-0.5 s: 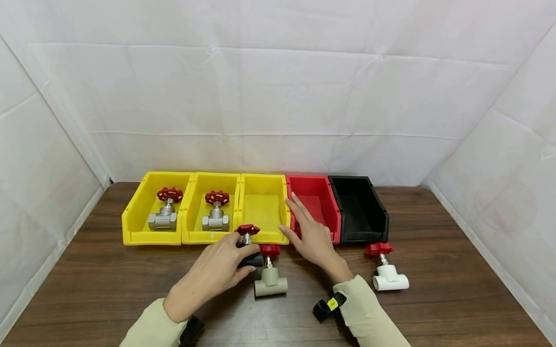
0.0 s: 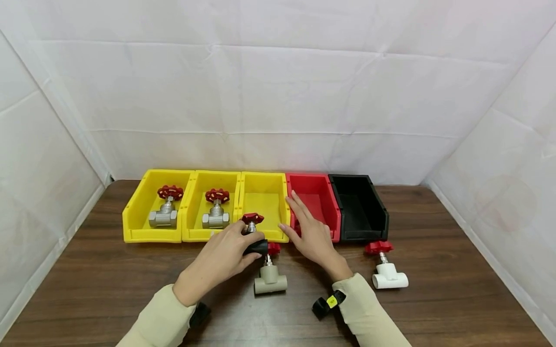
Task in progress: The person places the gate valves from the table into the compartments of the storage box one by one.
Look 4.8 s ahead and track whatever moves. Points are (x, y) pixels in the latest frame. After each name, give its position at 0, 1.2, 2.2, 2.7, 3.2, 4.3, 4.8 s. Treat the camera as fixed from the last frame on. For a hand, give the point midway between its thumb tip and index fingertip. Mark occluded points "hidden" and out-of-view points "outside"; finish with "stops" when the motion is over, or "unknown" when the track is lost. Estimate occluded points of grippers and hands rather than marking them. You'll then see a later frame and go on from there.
black gate valve with red handwheel: (254, 234) (258, 217) (263, 211) (263, 206) (264, 205) (263, 211) (263, 212)
left hand: (265, 243) (271, 225) (277, 218) (277, 214) (276, 213) (274, 218) (275, 218)

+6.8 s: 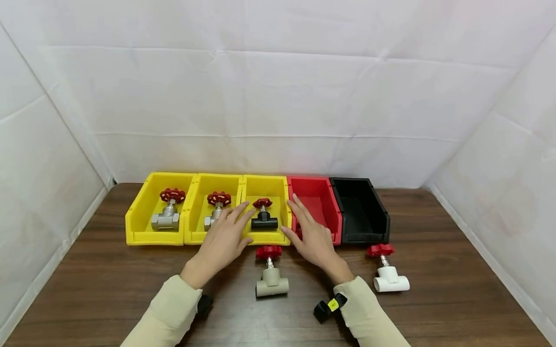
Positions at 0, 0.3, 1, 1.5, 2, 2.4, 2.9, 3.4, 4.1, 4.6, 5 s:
right hand: (287, 214) (286, 214) (288, 215) (275, 231) (272, 273) (267, 284) stops

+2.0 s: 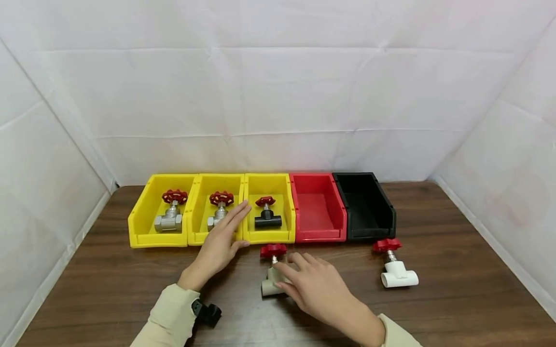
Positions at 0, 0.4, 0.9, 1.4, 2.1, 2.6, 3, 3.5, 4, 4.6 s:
gray-beige gate valve with red handwheel: (275, 271) (275, 271) (275, 271) (277, 271) (277, 272) (277, 271) (277, 269) (277, 265) (281, 260) (286, 242)
right hand: (277, 272) (272, 283) (269, 284) (269, 282) (270, 284) (271, 285) (272, 283) (273, 280) (275, 275) (280, 257)

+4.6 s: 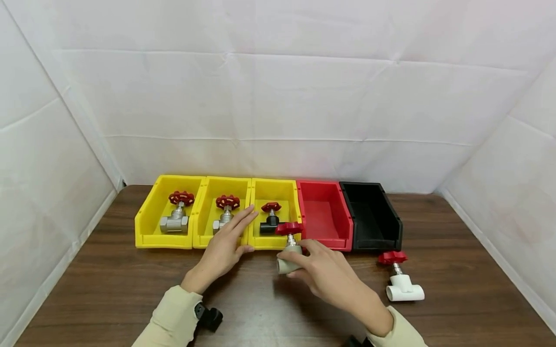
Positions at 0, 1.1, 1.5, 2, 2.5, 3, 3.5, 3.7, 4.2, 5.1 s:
gray-beige gate valve with red handwheel: (292, 249) (299, 225) (301, 217) (309, 206) (318, 202) (323, 201) (325, 201) (326, 201) (326, 202) (321, 211)
right hand: (286, 264) (293, 239) (294, 232) (302, 221) (311, 216) (315, 214) (318, 213) (318, 213) (317, 214) (313, 220)

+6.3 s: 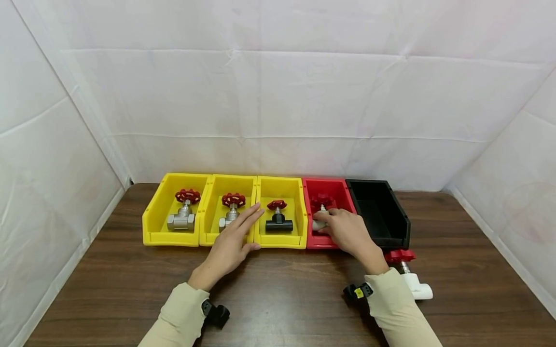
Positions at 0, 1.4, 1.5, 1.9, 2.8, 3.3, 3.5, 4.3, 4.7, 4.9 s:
right hand: (316, 222) (316, 224) (316, 224) (317, 224) (316, 224) (317, 223) (317, 223) (315, 223) (322, 216) (325, 214)

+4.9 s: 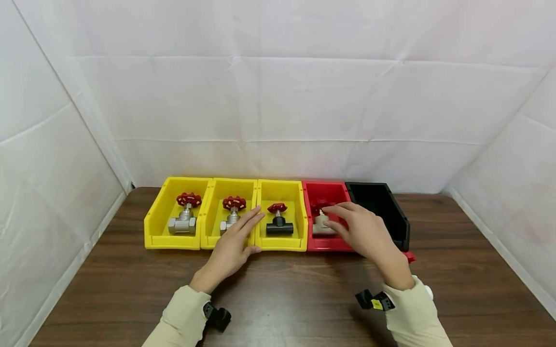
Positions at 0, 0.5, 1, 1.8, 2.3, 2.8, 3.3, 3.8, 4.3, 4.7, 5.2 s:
white gate valve with red handwheel: (411, 277) (411, 277) (411, 277) (411, 277) (411, 277) (411, 277) (407, 277) (404, 276) (400, 275) stops
right hand: (325, 217) (342, 227) (362, 243) (377, 263) (384, 265) (386, 270) (391, 279) (389, 284) (386, 291) stops

